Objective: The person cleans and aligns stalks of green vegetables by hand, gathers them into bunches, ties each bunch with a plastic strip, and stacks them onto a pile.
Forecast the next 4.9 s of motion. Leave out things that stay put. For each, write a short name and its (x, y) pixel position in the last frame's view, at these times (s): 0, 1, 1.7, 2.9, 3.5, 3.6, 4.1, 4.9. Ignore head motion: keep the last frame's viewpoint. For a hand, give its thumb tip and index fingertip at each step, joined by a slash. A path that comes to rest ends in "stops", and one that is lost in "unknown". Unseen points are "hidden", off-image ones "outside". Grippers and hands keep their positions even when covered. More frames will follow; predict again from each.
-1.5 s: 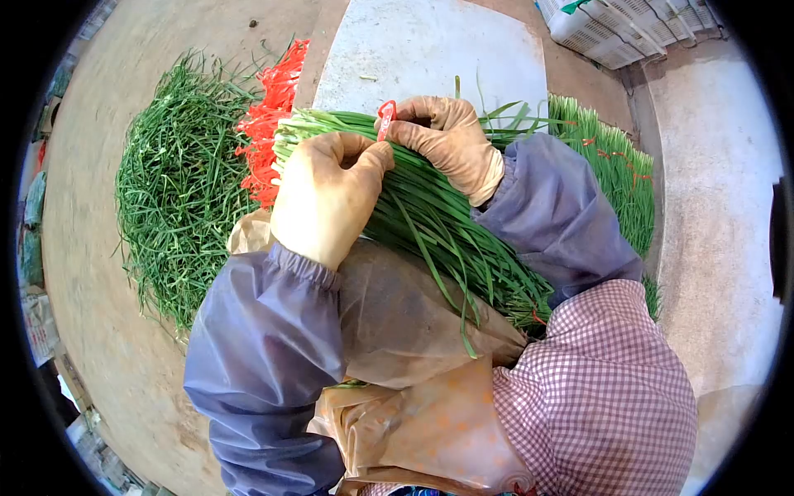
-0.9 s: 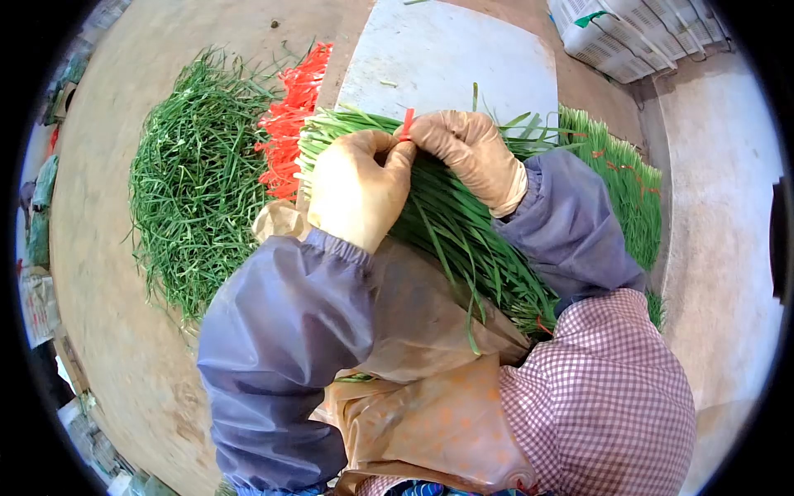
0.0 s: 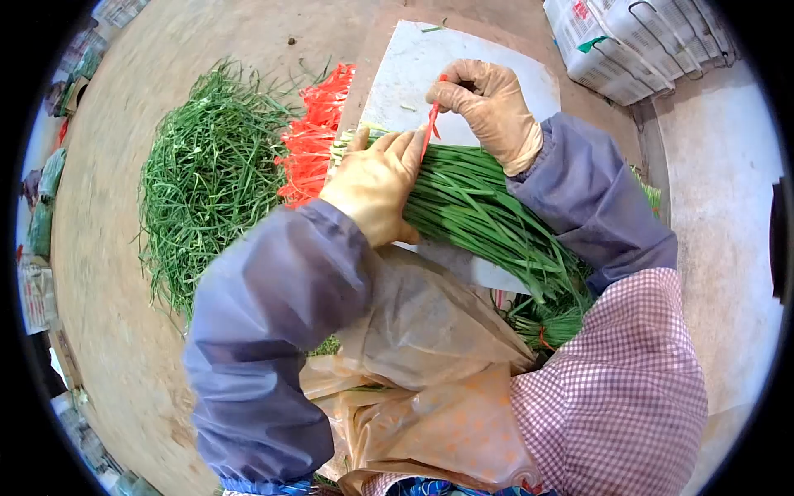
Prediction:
large bunch of green chives: (465, 198) (459, 129) (447, 91) (484, 132) (484, 136) (493, 138) (489, 150) (481, 152)
red plastic strip: (433, 118) hidden hidden (428, 209) (428, 221) (425, 222) (427, 241) (417, 228)
left hand: (413, 228)/(424, 124) (420, 191)/(389, 155) (404, 209)/(356, 99) (408, 210)/(389, 109) (395, 201)/(399, 114) (393, 201)/(404, 113) (390, 203)/(419, 119) (388, 199)/(416, 117)
right hand: (429, 91)/(430, 93) (435, 193)/(427, 191) (415, 157)/(413, 139) (430, 254)/(430, 262) (438, 259)/(440, 275) (429, 269)/(433, 280) (589, 165)/(575, 180) (537, 112)/(538, 123)

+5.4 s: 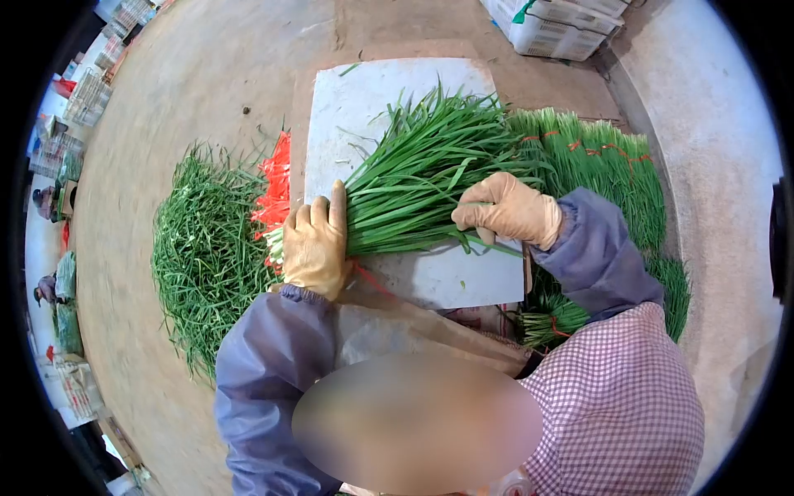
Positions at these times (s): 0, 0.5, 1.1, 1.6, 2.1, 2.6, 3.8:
large bunch of green chives: (416, 184) (412, 173) (399, 174) (416, 167) (392, 169) (382, 168) (598, 288)
red plastic strip: (370, 278) (365, 267) (337, 260) (339, 282) (341, 249) (329, 254) (560, 329)
left hand: (345, 258)/(334, 181) (341, 247)/(327, 174) (340, 248)/(326, 185) (340, 245)/(320, 182) (342, 252)/(308, 198) (337, 256)/(303, 195) (292, 387)/(286, 371)
right hand: (451, 215)/(465, 229) (388, 285)/(393, 272) (338, 270)/(340, 262) (349, 287)/(360, 292) (369, 248)/(371, 237) (355, 256)/(330, 232) (567, 309)/(548, 278)

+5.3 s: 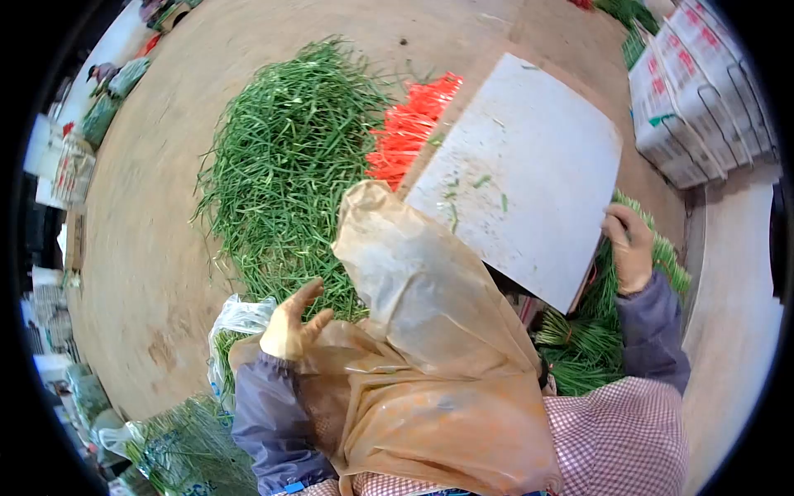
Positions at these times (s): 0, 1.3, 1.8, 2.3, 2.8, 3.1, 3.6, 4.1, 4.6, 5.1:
red plastic strip: hidden (403, 106) (436, 57) (499, 105) hidden hidden hidden hidden hidden hidden
left hand: (330, 316)/(317, 279) (306, 367)/(285, 329) (301, 370)/(278, 333) (254, 404)/(254, 388) (222, 363)/(208, 365) (234, 352)/(217, 351) (268, 371)/(232, 363) (265, 373)/(236, 361) stops
right hand: (607, 221)/(608, 209) (406, 133)/(409, 138) (421, 109)/(422, 107) (502, 115)/(511, 105) (245, 392)/(241, 385) (274, 392)/(275, 388) (268, 354)/(266, 353) (276, 346)/(275, 347) (265, 386)/(255, 382) (288, 372)/(279, 370)

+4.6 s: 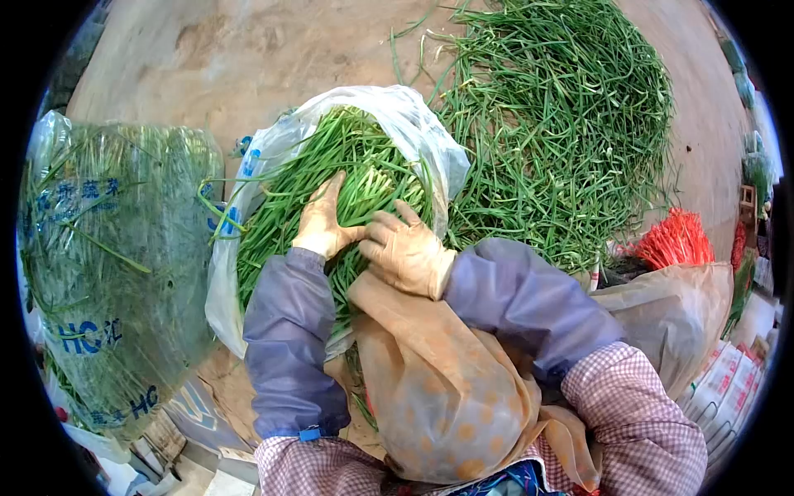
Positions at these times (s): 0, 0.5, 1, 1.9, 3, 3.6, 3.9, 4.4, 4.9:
small bunch of green chives: hidden hidden hidden (352, 213) (369, 250) (338, 264) (310, 273) (447, 223) hidden
left hand: (367, 233)/(339, 172) (380, 231)/(350, 180) (378, 248)/(365, 197) (347, 231)/(325, 174) (358, 209)/(364, 195) (315, 255)/(306, 248) (406, 279)/(400, 261) (364, 254)/(361, 232) unknown
right hand: (380, 268)/(366, 245) (409, 265)/(399, 250) (409, 269)/(399, 249) (381, 191)/(387, 163) (383, 214)/(390, 200) (326, 248)/(326, 225) (297, 246)/(290, 227) (616, 71)/(610, 54) unknown

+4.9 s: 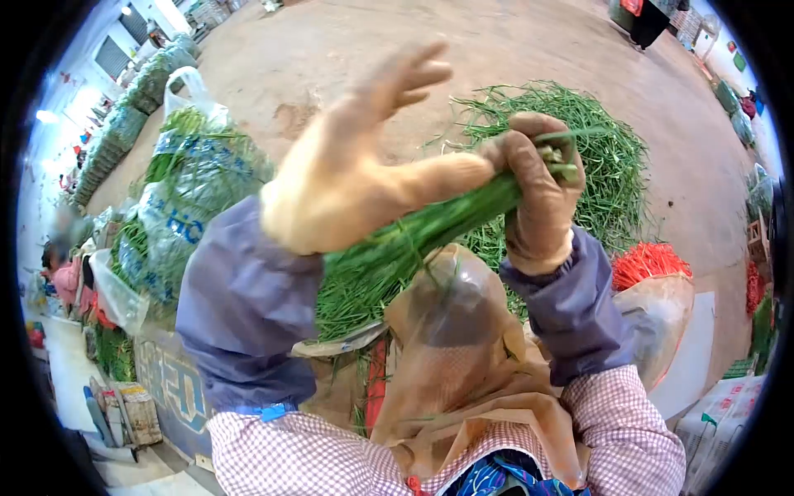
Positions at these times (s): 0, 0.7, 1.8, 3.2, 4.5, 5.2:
small bunch of green chives: (416, 236) (527, 329) (554, 327) (475, 333) (474, 339) (461, 334)
left hand: (470, 167)/(416, 44) (360, 393)/(365, 375) (543, 391)/(547, 360) (467, 389)/(475, 368) (451, 403)/(457, 385) (431, 393)/(459, 371)
right hand: (516, 135)/(518, 118) (624, 241)/(619, 227) (591, 230)/(588, 227) (572, 292)/(579, 252) (589, 231)/(581, 235) (528, 312)/(518, 283)

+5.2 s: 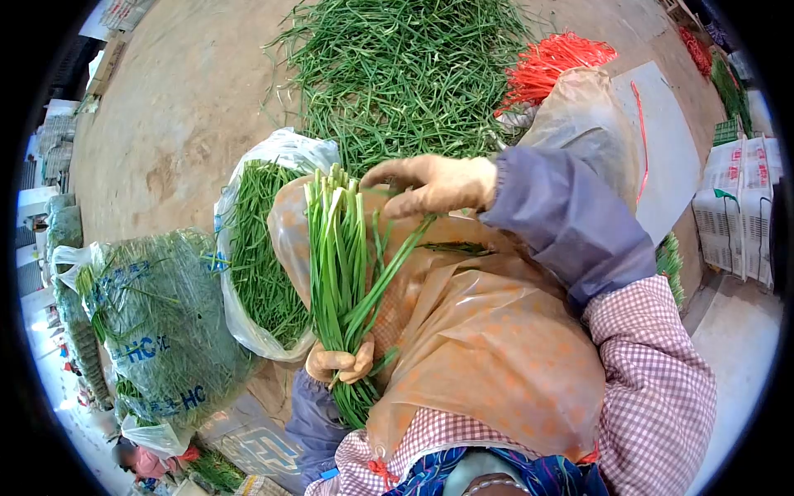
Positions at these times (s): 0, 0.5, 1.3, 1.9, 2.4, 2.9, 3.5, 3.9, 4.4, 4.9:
small bunch of green chives: (341, 283) (345, 285) (382, 281) (367, 279) (360, 286) (358, 282) (382, 281) (402, 294) (411, 297) (415, 285)
left hand: (346, 361)/(369, 317) (360, 365)/(369, 337) (389, 354)/(386, 329) (379, 354)/(379, 326) (358, 362)/(381, 313) (378, 353)/(381, 325) (371, 355)/(341, 301) (390, 373)/(362, 307) (432, 321)/(398, 205) (440, 309)/(441, 268)
right hand: (386, 217)/(367, 188) (439, 74)/(438, 68) (398, 163)/(381, 155) (403, 243)/(392, 237) (413, 216)/(372, 215) (458, 143)/(459, 124) (439, 241)/(368, 209) (414, 230)/(393, 217) (423, 257)/(397, 233) (405, 148)/(405, 172)

